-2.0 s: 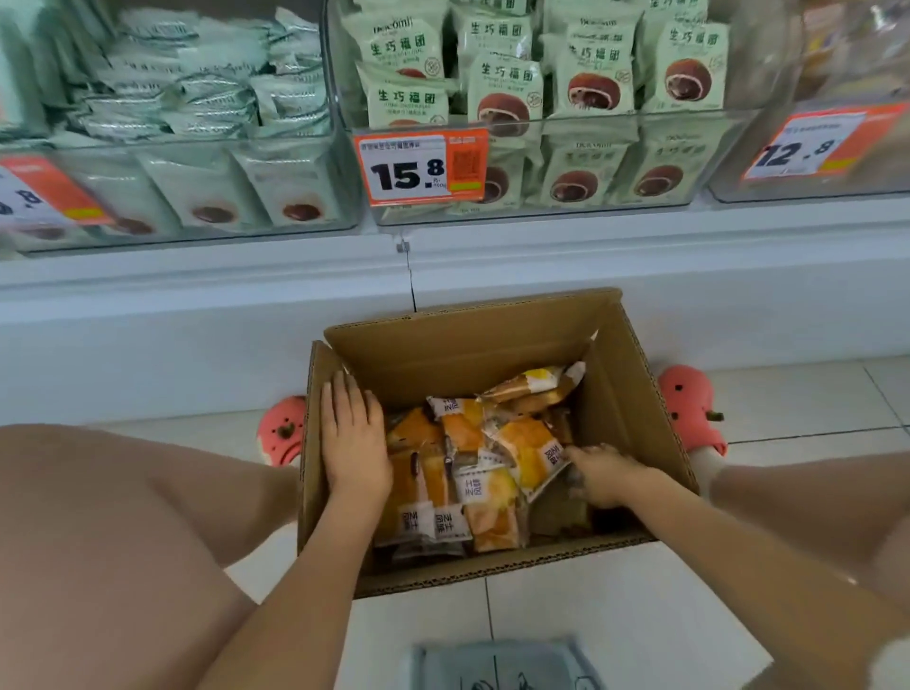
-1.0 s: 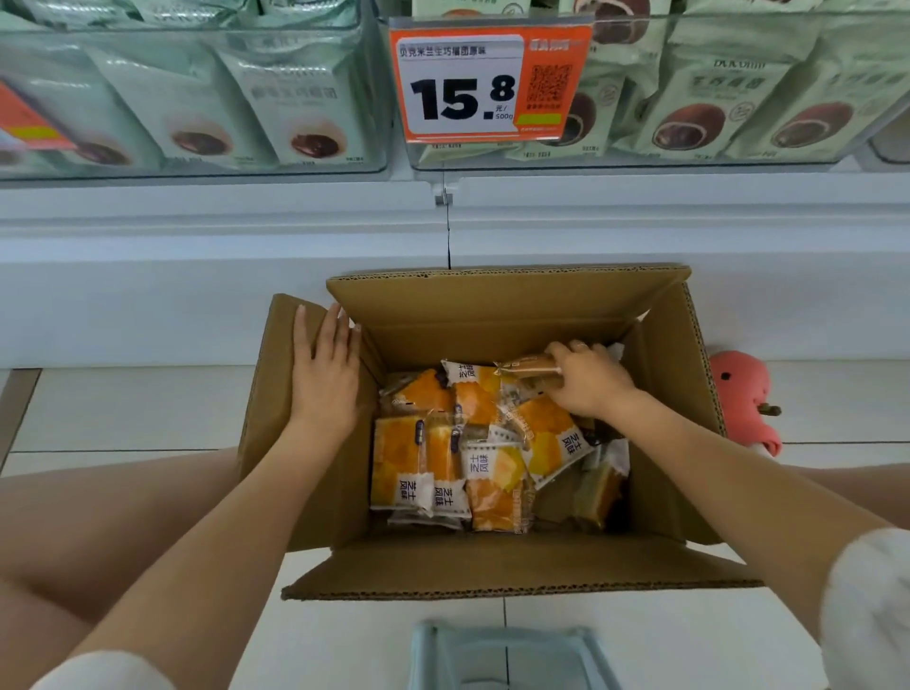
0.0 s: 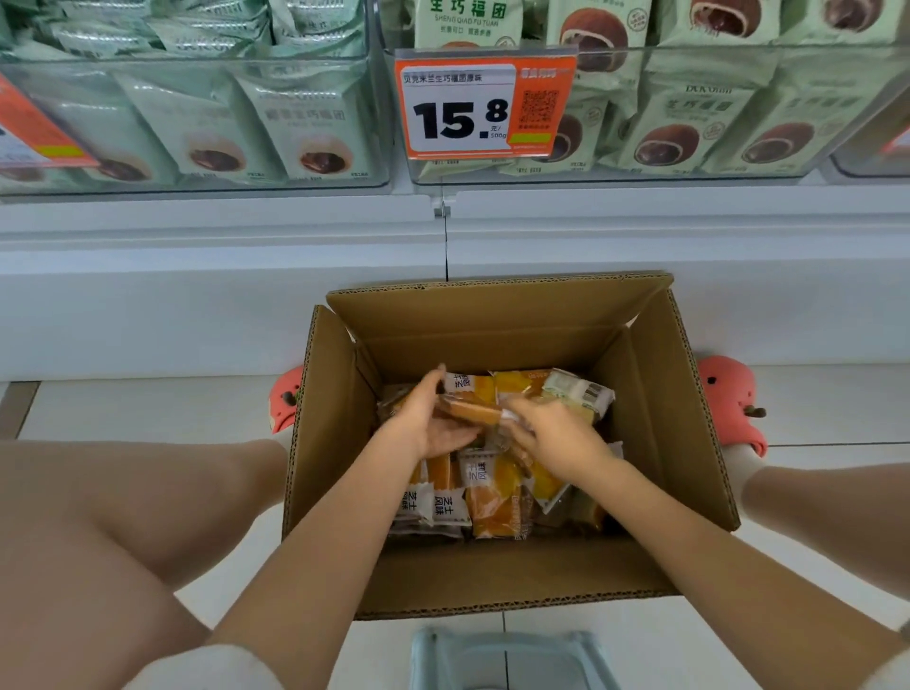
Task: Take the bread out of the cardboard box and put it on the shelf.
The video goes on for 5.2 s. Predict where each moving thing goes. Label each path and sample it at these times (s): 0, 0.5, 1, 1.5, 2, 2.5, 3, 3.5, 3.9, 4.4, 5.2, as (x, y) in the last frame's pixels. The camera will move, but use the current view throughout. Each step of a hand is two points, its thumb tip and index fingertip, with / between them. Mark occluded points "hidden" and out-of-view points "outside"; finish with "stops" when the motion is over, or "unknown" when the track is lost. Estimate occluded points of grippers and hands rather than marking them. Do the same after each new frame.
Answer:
orange cheese toast packet: (479, 411) (493, 362) outside hidden hidden hidden hidden hidden hidden hidden hidden
orange cheese toast packet: (576, 397) (576, 397) (576, 397) (576, 397) (576, 397) (576, 397) (576, 397) (576, 397) (576, 397) (576, 397) (521, 432)
left hand: (458, 370)/(468, 408) (463, 374)/(466, 331) outside unknown
right hand: (503, 414)/(500, 407) (552, 358)/(541, 362) outside unknown

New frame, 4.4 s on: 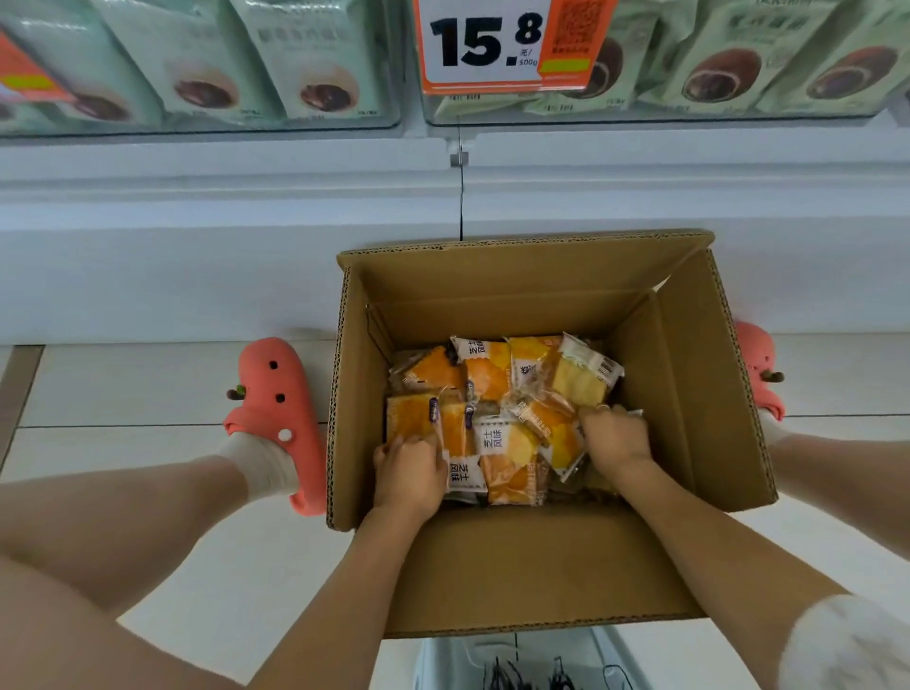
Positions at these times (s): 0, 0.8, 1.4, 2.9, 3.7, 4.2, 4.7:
orange cheese toast packet: (583, 374) (537, 399) (546, 374) outside hidden hidden hidden
left hand: (441, 445)/(440, 442) (506, 387)/(499, 385) (558, 450)/(553, 417) outside unknown
right hand: (588, 421)/(583, 412) (588, 378)/(589, 373) (646, 367)/(619, 363) outside unknown

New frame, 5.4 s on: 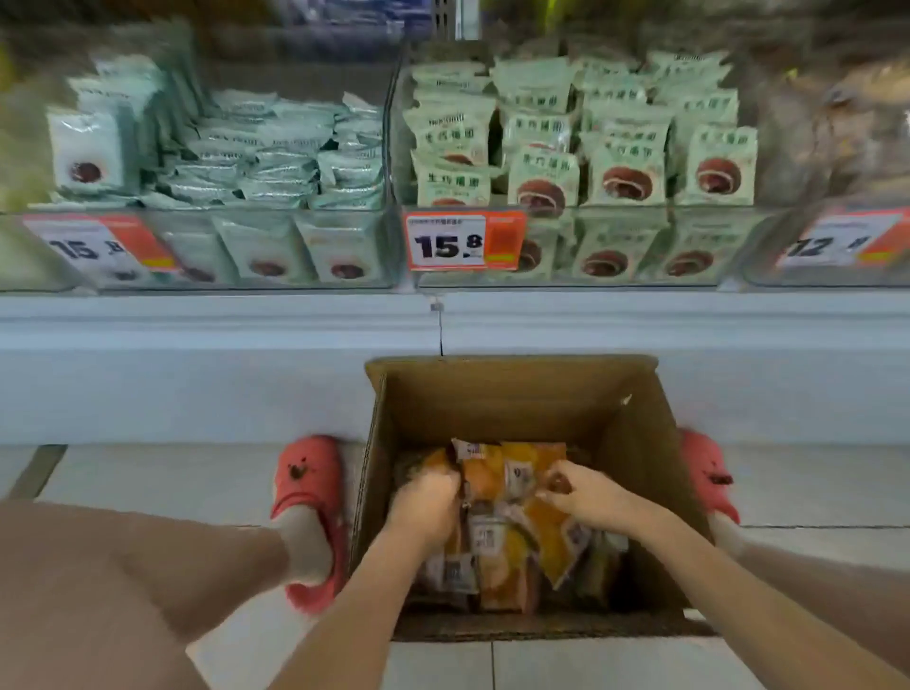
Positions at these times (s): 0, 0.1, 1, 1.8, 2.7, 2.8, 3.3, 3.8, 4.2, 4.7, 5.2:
orange cheese toast packet: (431, 555) (418, 514) (442, 513) (485, 431) outside outside outside outside stops
orange cheese toast packet: (552, 534) (552, 534) (552, 534) (552, 534) (552, 534) (552, 534) (552, 534) (552, 534) (552, 534) (546, 525) (537, 517)
left hand: (456, 489)/(462, 475) (440, 512)/(449, 504) (420, 497)/(423, 519) (475, 425)/(470, 407) outside outside outside outside (504, 411)/(505, 386) (429, 488)/(428, 476) (439, 494)/(444, 490)
right hand: (535, 488)/(539, 473) (522, 504)/(522, 492) (458, 504)/(463, 491) (526, 412)/(510, 405) outside outside outside outside (574, 368)/(580, 354) (530, 537)/(560, 470) (515, 539)/(556, 470)

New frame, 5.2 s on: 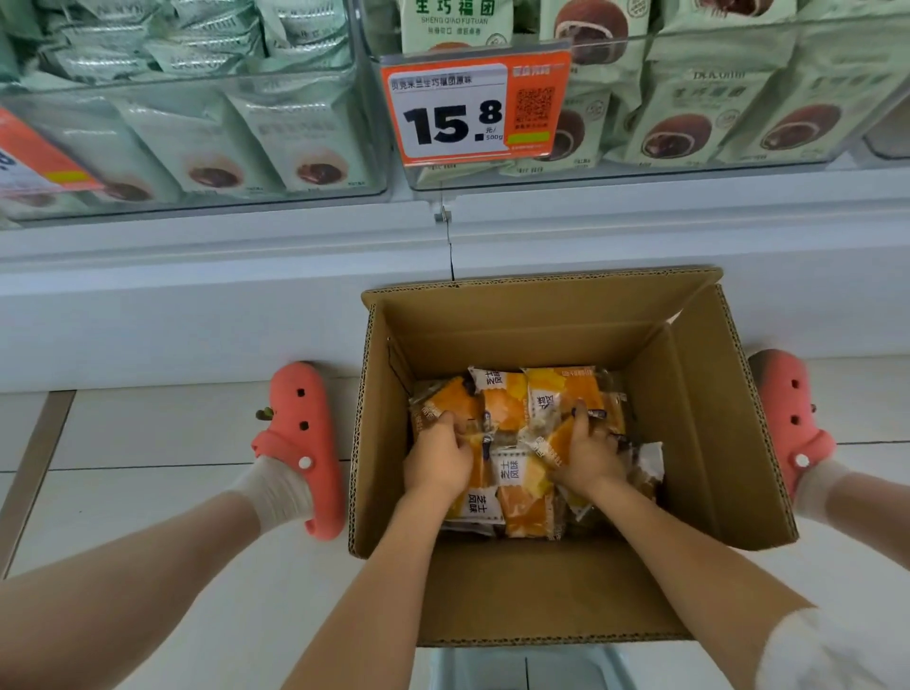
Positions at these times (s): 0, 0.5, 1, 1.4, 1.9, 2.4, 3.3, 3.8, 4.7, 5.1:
orange cheese toast packet: (564, 448) (523, 452) (531, 463) (520, 351) (539, 372) (652, 75) hidden hidden hidden hidden
left hand: (459, 433)/(464, 427) (519, 459)/(511, 441) (505, 442)/(507, 423) (504, 368)/(495, 339) (440, 290)/(458, 299) (433, 23)/(475, 18) unknown
right hand: (542, 471)/(586, 399) (542, 413)/(579, 408) (600, 384)/(585, 388) (557, 396)/(549, 378) (654, 336)/(646, 274) (745, 73)/(741, 38) unknown

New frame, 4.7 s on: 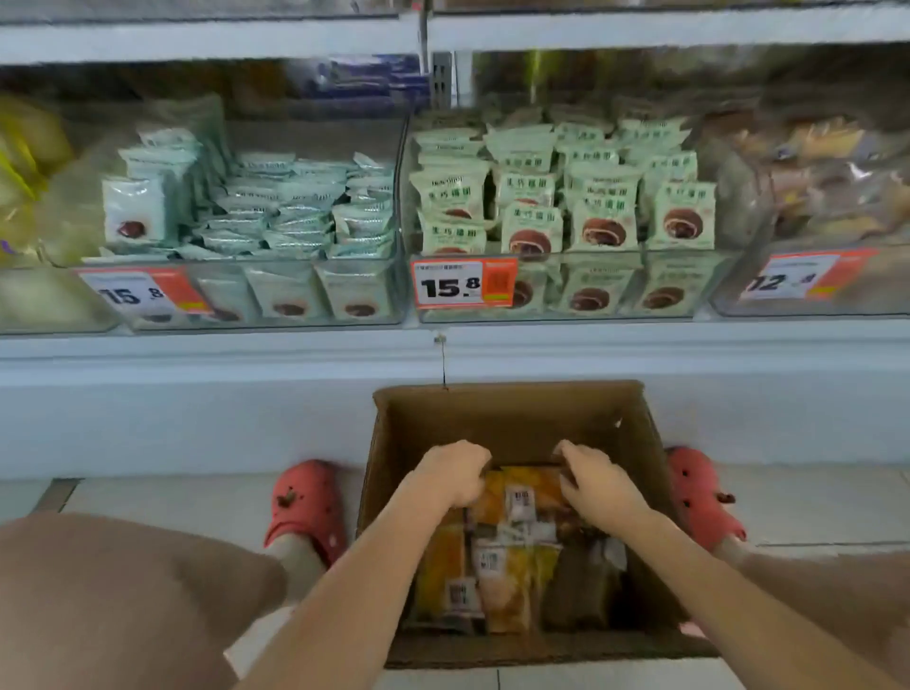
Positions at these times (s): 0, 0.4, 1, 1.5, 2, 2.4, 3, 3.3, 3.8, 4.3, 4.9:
orange cheese toast packet: (445, 576) (445, 576) (438, 575) (489, 535) (500, 414) (511, 367) outside outside outside outside outside
left hand: (484, 473)/(484, 471) (440, 532)/(447, 515) (424, 542)/(427, 531) (479, 530)/(470, 511) (481, 406)/(479, 390) (477, 330)/(482, 334) outside outside outside outside (536, 249)/(553, 229)
right hand: (555, 473)/(550, 456) (504, 559)/(496, 524) (470, 524)/(462, 528) (462, 457)/(462, 469) (575, 369)/(559, 382) (616, 303)/(594, 335) outside outside outside outside (620, 196)/(617, 167)

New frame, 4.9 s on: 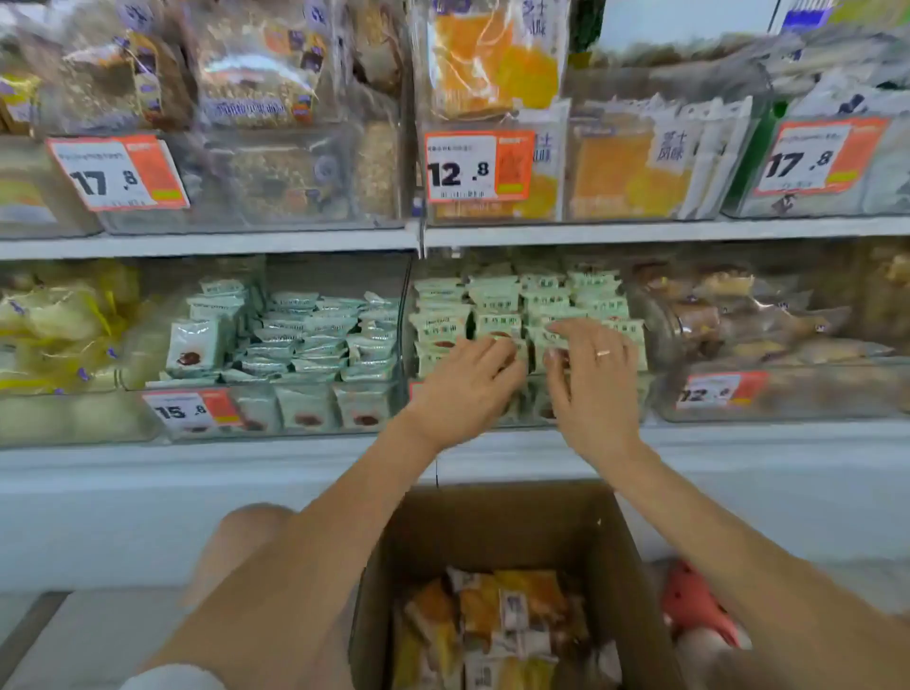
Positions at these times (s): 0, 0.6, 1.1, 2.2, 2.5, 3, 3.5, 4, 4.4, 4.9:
orange cheese toast packet: (495, 674) (495, 674) outside (499, 606) (493, 593) (471, 594) (460, 598) (501, 579) (509, 508) (738, 3)
left hand: (501, 378)/(512, 365) (429, 649)/(436, 636) (448, 676)/(454, 662) (482, 605)/(480, 610) (483, 600)/(480, 598) (487, 613)/(463, 585) (475, 611)/(454, 592) (496, 617)/(490, 539) (474, 521)/(480, 478) (524, 94)/(504, 111)
right hand: (555, 345)/(552, 325) (529, 657)/(543, 632) outside/(519, 685) (513, 639)/(504, 638) (535, 622)/(519, 625) (537, 621)/(514, 647) (478, 642)/(470, 636) (524, 516)/(532, 485) (523, 482)/(520, 453) (748, 22)/outside

